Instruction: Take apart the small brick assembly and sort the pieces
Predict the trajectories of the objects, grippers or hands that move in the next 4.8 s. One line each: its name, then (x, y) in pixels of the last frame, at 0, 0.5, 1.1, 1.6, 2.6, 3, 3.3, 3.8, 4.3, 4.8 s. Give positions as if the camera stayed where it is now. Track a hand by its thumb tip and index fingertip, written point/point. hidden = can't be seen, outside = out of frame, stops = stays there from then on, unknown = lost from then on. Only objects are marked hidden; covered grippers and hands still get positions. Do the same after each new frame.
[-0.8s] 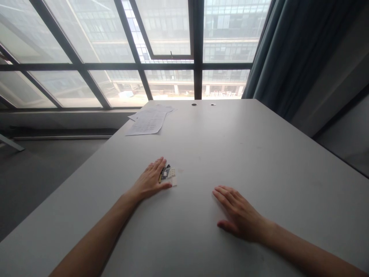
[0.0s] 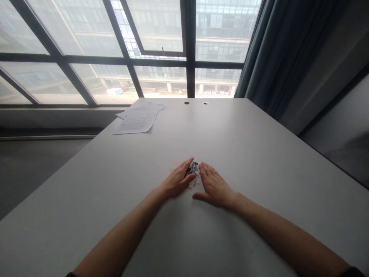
pile of small grey, white and tan bricks: (194, 170) (194, 169) (194, 168) (194, 159) (197, 158) stops
large tan studded plate: hidden (185, 178) (185, 174) (181, 165) (177, 165) (189, 174) (190, 174) (192, 179) (194, 181) (194, 182)
left hand: (195, 175)/(193, 159) (183, 185)/(185, 171) (184, 179)/(185, 175) (181, 167)/(181, 162) (177, 167)/(176, 168) (185, 177)/(186, 177) (187, 176)/(186, 171) (188, 190)/(195, 187) (193, 188)/(191, 172) (194, 190)/(194, 174)
right hand: (193, 198)/(198, 166) (187, 188)/(185, 167) (191, 176)/(191, 163) (191, 162)/(191, 153) (205, 169)/(203, 162) (196, 173)/(195, 173) (194, 177)/(196, 176) (196, 175)/(198, 171) (196, 180)/(200, 174) (195, 180)/(198, 174)

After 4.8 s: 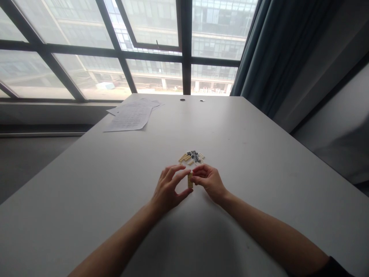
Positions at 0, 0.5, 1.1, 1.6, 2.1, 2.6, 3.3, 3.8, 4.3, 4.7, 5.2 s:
large tan studded plate: (190, 181) (188, 181) (187, 180) (186, 179) (186, 178) (185, 184) (175, 183) stops
small tan plate: (179, 166) (179, 166) (179, 166) (179, 166) (179, 166) (179, 166) (179, 166) (180, 167) (190, 166) (198, 165) (188, 179)
left hand: (190, 188)/(190, 172) (190, 187)/(189, 173) (189, 185)/(189, 173) (189, 185)/(189, 173) (189, 183)/(189, 169) (185, 187)/(188, 179) (177, 186)/(178, 181) (178, 186)/(181, 181) (179, 186)/(181, 182) (177, 186)/(180, 182) (190, 187)/(190, 176)
right hand: (191, 179)/(194, 173) (191, 185)/(185, 178) (188, 184)/(187, 179) (188, 186)/(187, 178) (190, 181)/(189, 178) (187, 183)/(186, 180) (181, 170)/(181, 166) (182, 166)/(180, 167) (192, 166)/(192, 166) (202, 163)/(201, 163) (188, 185)/(192, 177)

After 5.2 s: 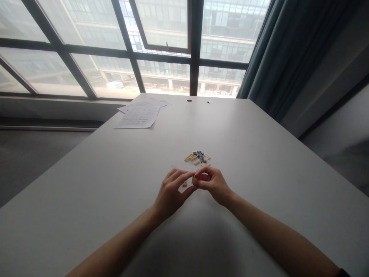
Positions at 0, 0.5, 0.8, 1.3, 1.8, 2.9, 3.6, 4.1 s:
small tan plate: (195, 178) (192, 179) (193, 181) (193, 180) (192, 179) (210, 161) hidden hidden
left hand: (195, 186)/(196, 176) (191, 182)/(191, 175) (191, 182)/(191, 176) (192, 185)/(193, 179) (192, 185)/(192, 180) (183, 183)/(187, 178) (182, 183)/(187, 179) (182, 184)/(184, 176)
right hand: (195, 184)/(199, 176) (196, 177)/(193, 174) (196, 181)/(195, 175) (193, 183)/(196, 179) (194, 184)/(195, 178) (210, 159)/(209, 156) (196, 161)/(193, 157) (187, 163)/(191, 153)

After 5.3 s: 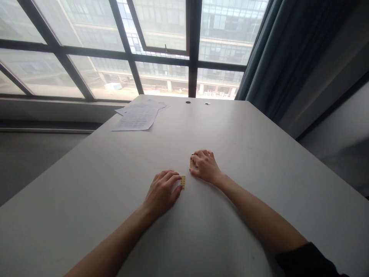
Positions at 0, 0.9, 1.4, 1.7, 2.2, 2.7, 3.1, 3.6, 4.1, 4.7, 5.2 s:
long narrow tan plate: (191, 164) (191, 178) (185, 183) (187, 182) (190, 179) (188, 181) stops
long narrow tan plate: hidden (193, 166) (193, 166) (193, 166) (193, 166) (193, 166) (193, 166) (193, 166) (193, 166) (193, 165) (202, 156)
right hand: (191, 169)/(191, 160) (196, 173)/(187, 181) (187, 194)/(187, 177) (188, 193)/(185, 173) (195, 185)/(188, 175) (192, 187)/(187, 174) (190, 187)/(185, 178) (189, 187)/(185, 178) (197, 171)/(195, 164) (193, 172)/(193, 162) (208, 152)/(195, 156)

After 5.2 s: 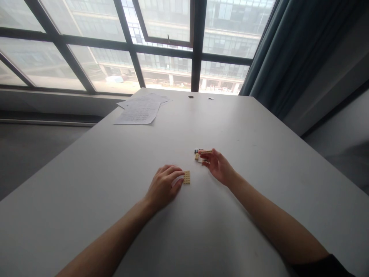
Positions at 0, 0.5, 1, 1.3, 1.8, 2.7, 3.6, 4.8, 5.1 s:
long narrow tan plate: (206, 152) (194, 174) (191, 175) (191, 177) (191, 176) (191, 176) (191, 176) hidden hidden
tan rectangular brick: (197, 157) (197, 157) (197, 157) (197, 157) (197, 157) (197, 157) (192, 161) (187, 174) (189, 177)
left hand: (182, 178)/(185, 175) (183, 180)/(186, 176) (184, 183)/(190, 181) (184, 184)/(191, 182) (184, 184)/(190, 182) (184, 182)/(190, 176) (182, 177)/(185, 167) (184, 178)/(186, 176) (184, 181)/(186, 182)
right hand: (211, 148)/(197, 151) (194, 178)/(193, 171) (190, 183)/(189, 170) (191, 184)/(192, 173) (189, 184)/(191, 169) (193, 174)/(194, 160) (193, 164)/(192, 157) (187, 178)/(186, 173) (190, 183)/(188, 172)

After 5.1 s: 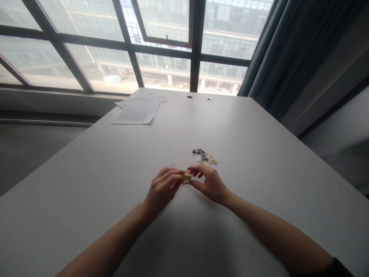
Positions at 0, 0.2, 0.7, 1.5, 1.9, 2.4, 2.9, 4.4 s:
tan rectangular brick: (187, 176) (188, 178) (198, 170) (201, 172) (194, 178) (192, 183) (195, 175) (192, 174)
left hand: (183, 181)/(184, 181) (183, 181)/(185, 180) (186, 184)/(189, 172) (185, 187)/(188, 177) (189, 184)/(191, 176) (188, 186)/(193, 180) (184, 181)/(187, 175) (190, 189)/(194, 178)
right hand: (189, 182)/(186, 172) (190, 183)/(184, 174) (198, 177)/(195, 167) (200, 178)/(199, 168) (197, 175)/(195, 185) (193, 185)/(191, 184) (195, 181)/(196, 172) (219, 156)/(212, 154)

